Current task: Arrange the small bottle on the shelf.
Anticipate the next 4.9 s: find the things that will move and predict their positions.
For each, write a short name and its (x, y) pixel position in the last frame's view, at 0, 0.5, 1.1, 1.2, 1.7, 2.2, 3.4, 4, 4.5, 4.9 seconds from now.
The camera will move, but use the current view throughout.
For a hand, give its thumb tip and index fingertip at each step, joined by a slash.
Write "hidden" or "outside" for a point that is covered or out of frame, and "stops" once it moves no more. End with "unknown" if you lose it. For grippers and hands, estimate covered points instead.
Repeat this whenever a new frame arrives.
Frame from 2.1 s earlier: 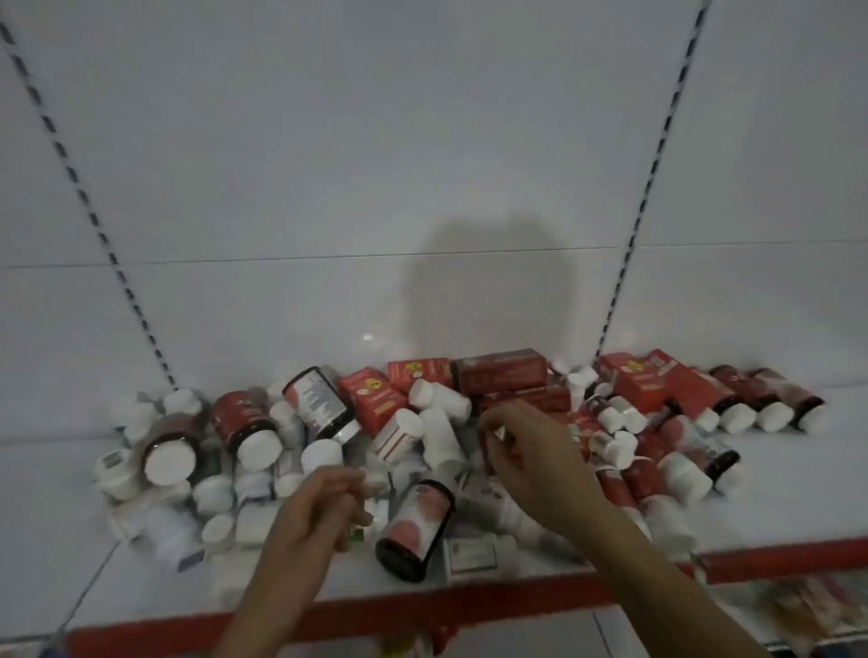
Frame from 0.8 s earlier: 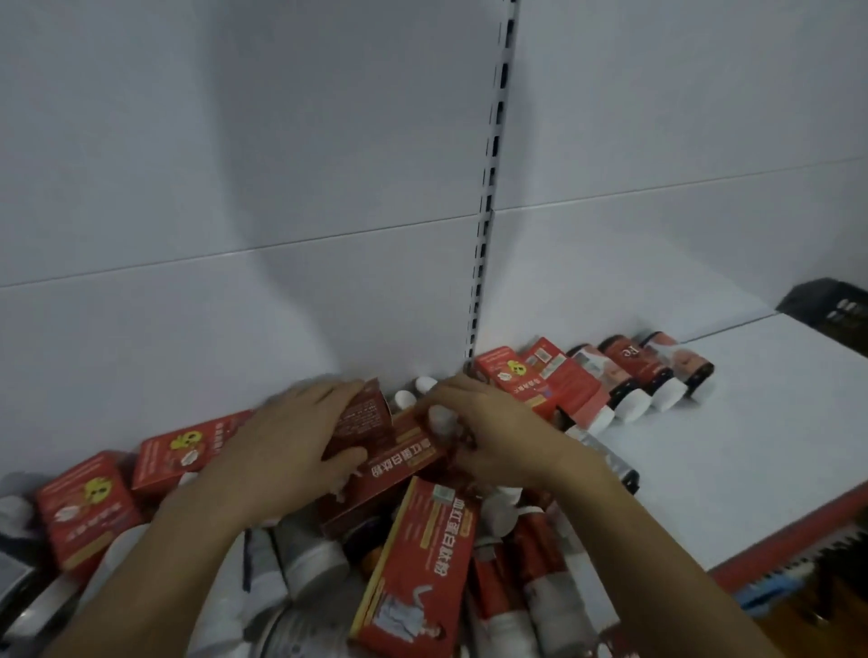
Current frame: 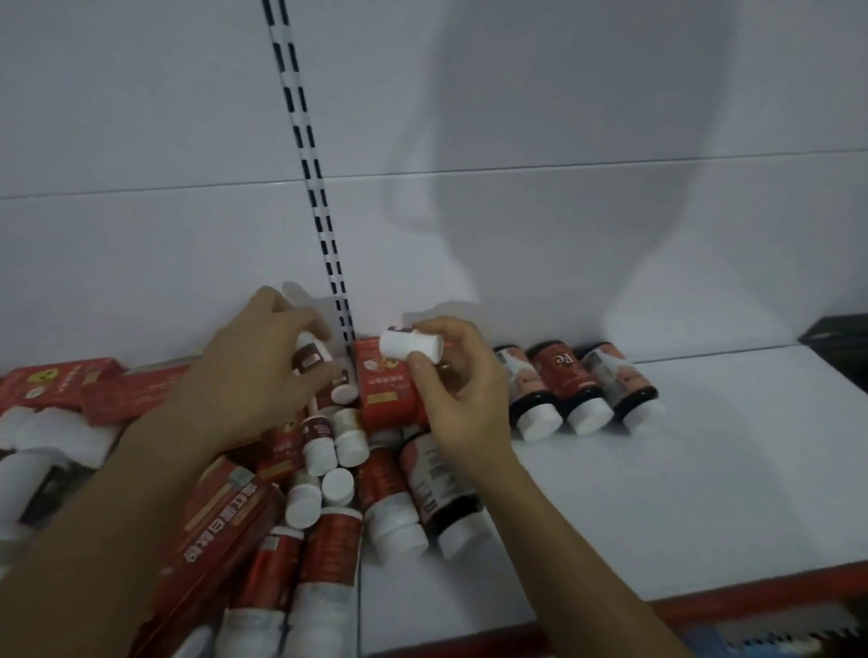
small white bottle with maroon label: (410, 345) (749, 443) (755, 436) stops
small white bottle with maroon label: (311, 358) (511, 383) (698, 407) stops
small white-capped bottle: hidden hidden hidden hidden hidden (304, 388) (303, 452) (619, 453) (681, 435) (687, 434)
small white-capped bottle: hidden hidden hidden hidden hidden (347, 444) (432, 437) (772, 398) (733, 411) (733, 411)
left hand: (342, 370)/(334, 339) (621, 441)/(637, 428) (576, 446)/(606, 406) (481, 415)/(504, 371) (334, 466)/(323, 428) (300, 397)/(308, 373) (359, 443)/(341, 413) (672, 464)/(666, 455) (749, 470)/(710, 420) (494, 432)/(471, 385)
right hand: (418, 354)/(420, 330) (731, 435)/(771, 415) (686, 466)/(705, 435) (593, 437)/(604, 410) (378, 452)/(331, 413) (358, 447)/(327, 438) (442, 448)/(443, 416) (787, 408)/(787, 377) (763, 453)/(751, 380) (636, 408)/(613, 355)

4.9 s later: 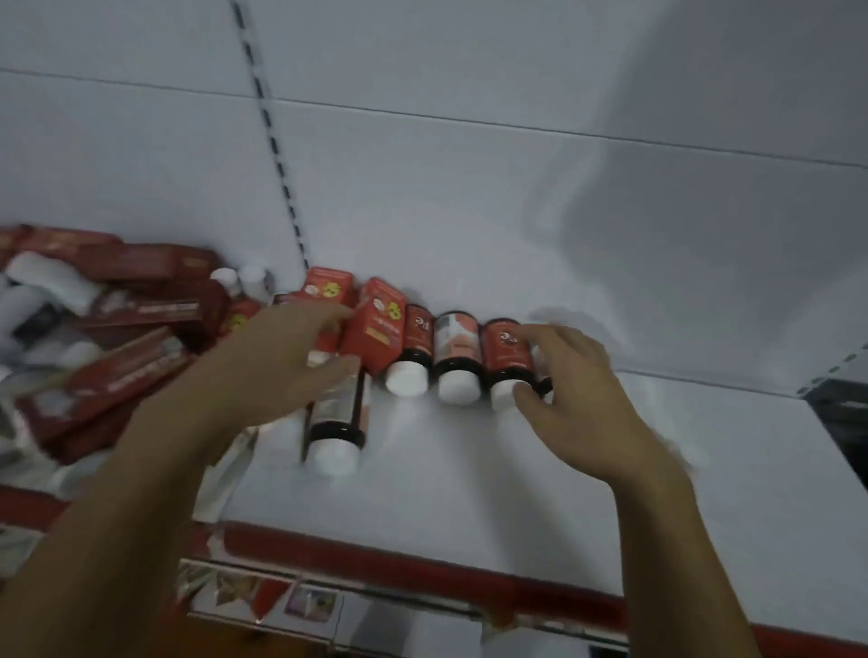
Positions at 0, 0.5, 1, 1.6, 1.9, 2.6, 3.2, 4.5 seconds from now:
small white-capped bottle: (603, 440) (612, 441) (622, 441) (622, 441) (622, 441) (622, 441) (622, 441) hidden
small white bottle with yellow label: hidden hidden (238, 377) (229, 353) (295, 336) (570, 443) (639, 445) hidden
small white-capped bottle: hidden (227, 389) (256, 382) (313, 325) (476, 331) (703, 443) (722, 444) hidden
red Fe jar with white lid: (507, 360) (507, 360) (507, 360) (507, 360) (507, 360) (507, 360) (507, 360) (498, 323)
dark jar with pink and white label: (554, 368) (554, 368) (554, 368) (554, 368) (554, 368) (554, 368) (554, 368) (594, 334)
left hand: (359, 365)/(361, 321) (170, 351)/(183, 306) (245, 381)/(263, 361) (233, 358)/(238, 333) (302, 334)/(311, 322) (582, 457)/(591, 430) (645, 477)/(634, 418) (491, 321)/(481, 276)
right hand: (517, 385)/(513, 330) (205, 406)/(198, 380) (242, 390)/(257, 370) (312, 325)/(321, 298) (474, 329)/(493, 298) (690, 456)/(696, 415) (702, 495)/(756, 408) (581, 318)/(622, 294)

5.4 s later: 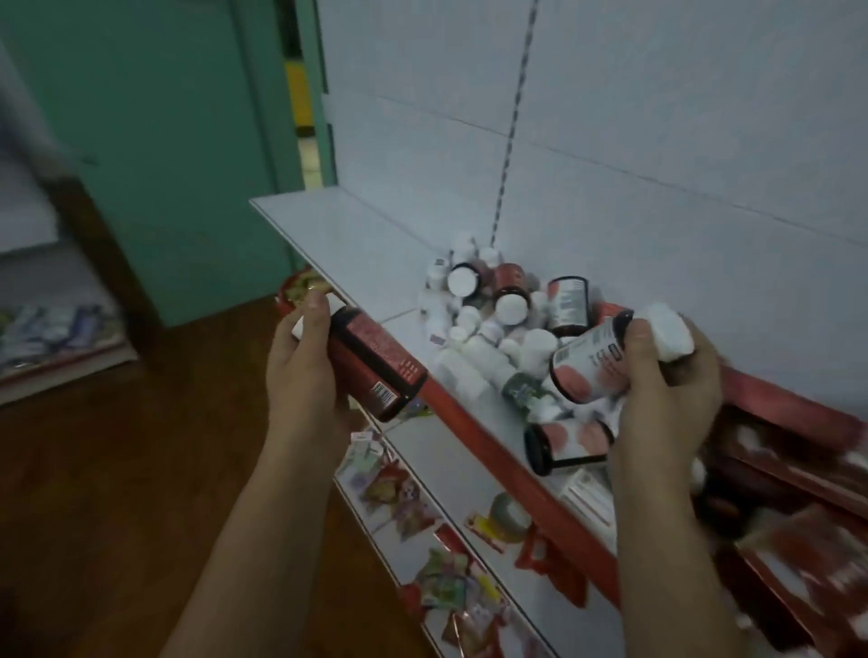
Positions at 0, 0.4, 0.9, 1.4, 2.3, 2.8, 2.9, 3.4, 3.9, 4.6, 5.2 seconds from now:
red Fe jar with white lid: (364, 357) (192, 329) (220, 234) (387, 214) (405, 208) stops
dark jar with pink and white label: (617, 353) (352, 280) (321, 215) (418, 218) stops
red Fe jar with white lid: (468, 279) (468, 279) (468, 279) (468, 279) (468, 279) (467, 280) (470, 247) (378, 199) (380, 217) stops
red Fe jar with white lid: (510, 293) (510, 293) (510, 293) (510, 293) (510, 293) (507, 286) (511, 278) (443, 211) (395, 224) stops
small white bottle with maroon label: hidden hidden (430, 276) (430, 276) (430, 276) (430, 276) (430, 276) (430, 276) hidden hidden (443, 212)
left hand: (319, 295)/(331, 305) (138, 283)/(152, 292) (194, 194)/(197, 207) (389, 198)/(390, 191) (432, 206)/(438, 199) (455, 286)/(482, 272) (461, 254)/(480, 233) (380, 196)/(388, 179) (379, 214)/(388, 188) (424, 274)/(446, 275) (442, 219)/(453, 212)
right hand: (646, 322)/(665, 311) (350, 250)/(364, 242) (313, 202)/(326, 190) (411, 213)/(419, 199) (475, 237)/(486, 221) (490, 291)/(521, 274) (507, 273)/(528, 262) (449, 199)/(464, 192) (392, 227)/(411, 207) (451, 286)/(459, 270) (475, 260)/(490, 247)

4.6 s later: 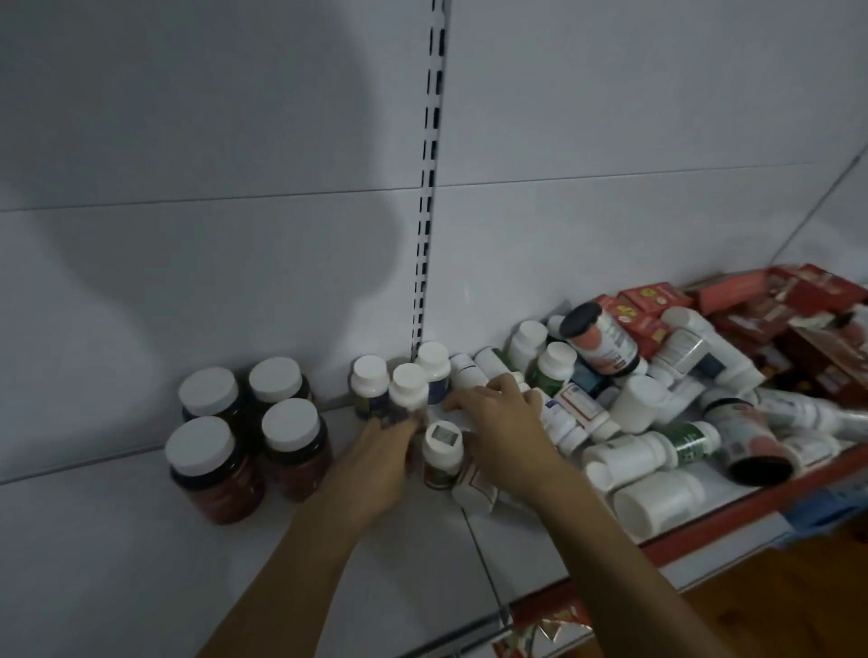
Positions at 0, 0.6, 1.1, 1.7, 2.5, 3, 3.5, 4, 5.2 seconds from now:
small white bottle with maroon label: hidden (441, 360) (811, 346) outside outside outside outside outside hidden
small white bottle with yellow label: hidden (525, 366) outside outside outside outside outside outside hidden
red Fe jar with white lid: hidden hidden hidden hidden (812, 305) (812, 305) (812, 305) (803, 295) outside
dark jar with pink and white label: hidden hidden hidden (832, 296) (832, 296) (832, 296) (836, 301) (864, 289) outside
left hand: (408, 456)/(428, 423) (438, 369)/(466, 347) (804, 369)/(850, 326) outside outside outside outside/(858, 282) outside/(844, 274) outside
right hand: (471, 429)/(444, 402) (515, 375)/(522, 346) outside outside outside outside outside outside outside

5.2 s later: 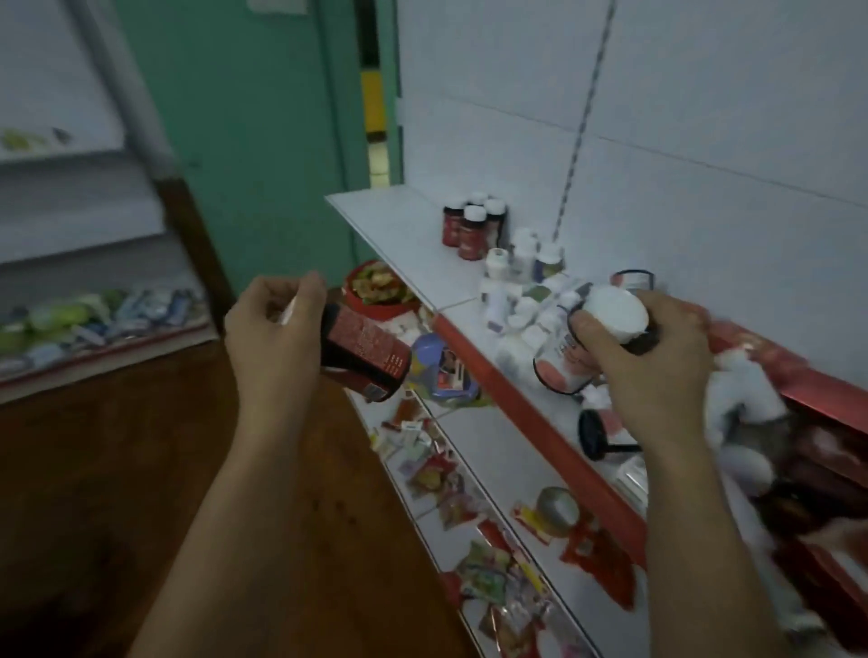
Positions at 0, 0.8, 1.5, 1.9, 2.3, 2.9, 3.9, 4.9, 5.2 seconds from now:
red Fe jar with white lid: (353, 347) (304, 272) (428, 224) (455, 216) stops
dark jar with pink and white label: (590, 341) (392, 252) (495, 241) stops
dark jar with pink label and barcode: (632, 284) (632, 284) (632, 284) (632, 284) (632, 284) (632, 284) (621, 306) (566, 267) (571, 272)
white bottle with blue printed label: hidden hidden hidden hidden (595, 349) (595, 349) (581, 356) (583, 337) (578, 329)
left hand: (312, 272)/(314, 303) (290, 211)/(286, 224) (439, 190)/(431, 184) (450, 186)/(455, 174) (479, 189)/(494, 175) (523, 242)/(544, 231) (601, 311)/(650, 281) (562, 280)/(556, 262) (513, 301)/(530, 294)
right hand: (578, 316)/(606, 299) (379, 235)/(392, 225) (482, 223)/(495, 210) (478, 230)/(493, 209) (504, 231)/(511, 215) (519, 313)/(551, 293) (560, 349)/(594, 334) (556, 330)/(578, 323) (577, 314)/(587, 318)

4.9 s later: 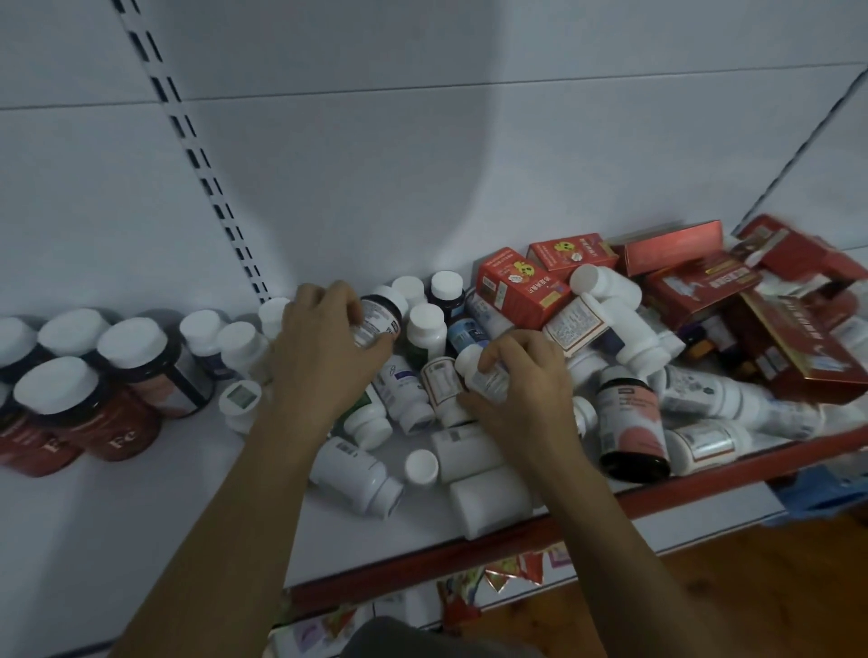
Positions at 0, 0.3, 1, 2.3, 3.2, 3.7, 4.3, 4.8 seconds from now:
dark jar with pink label and barcode: (373, 319) (386, 321) (386, 321) (386, 321) (386, 321) (386, 321) (386, 321) (366, 352)
small white vial: (422, 468) (422, 468) (425, 381) (449, 335) (51, 496) (120, 480) (62, 442) (186, 340)
white bottle with orange-bordered label: (574, 327) (574, 327) (574, 327) (580, 323) (266, 370) (227, 357) (194, 412) hidden
left hand: (393, 339)/(361, 325) (441, 450)/(440, 413) (445, 394)/(450, 372) (458, 309)/(465, 282) (71, 499)/(42, 484) (144, 488)/(110, 477) (82, 443)/(43, 424) (202, 345)/(170, 312)
right hand: (462, 400)/(485, 372) (488, 368)/(500, 360) (541, 384)/(544, 368) (582, 322)/(573, 292) (232, 409)/(246, 343) (200, 378)/(213, 319) (236, 419)/(218, 364) (338, 356)/(313, 316)

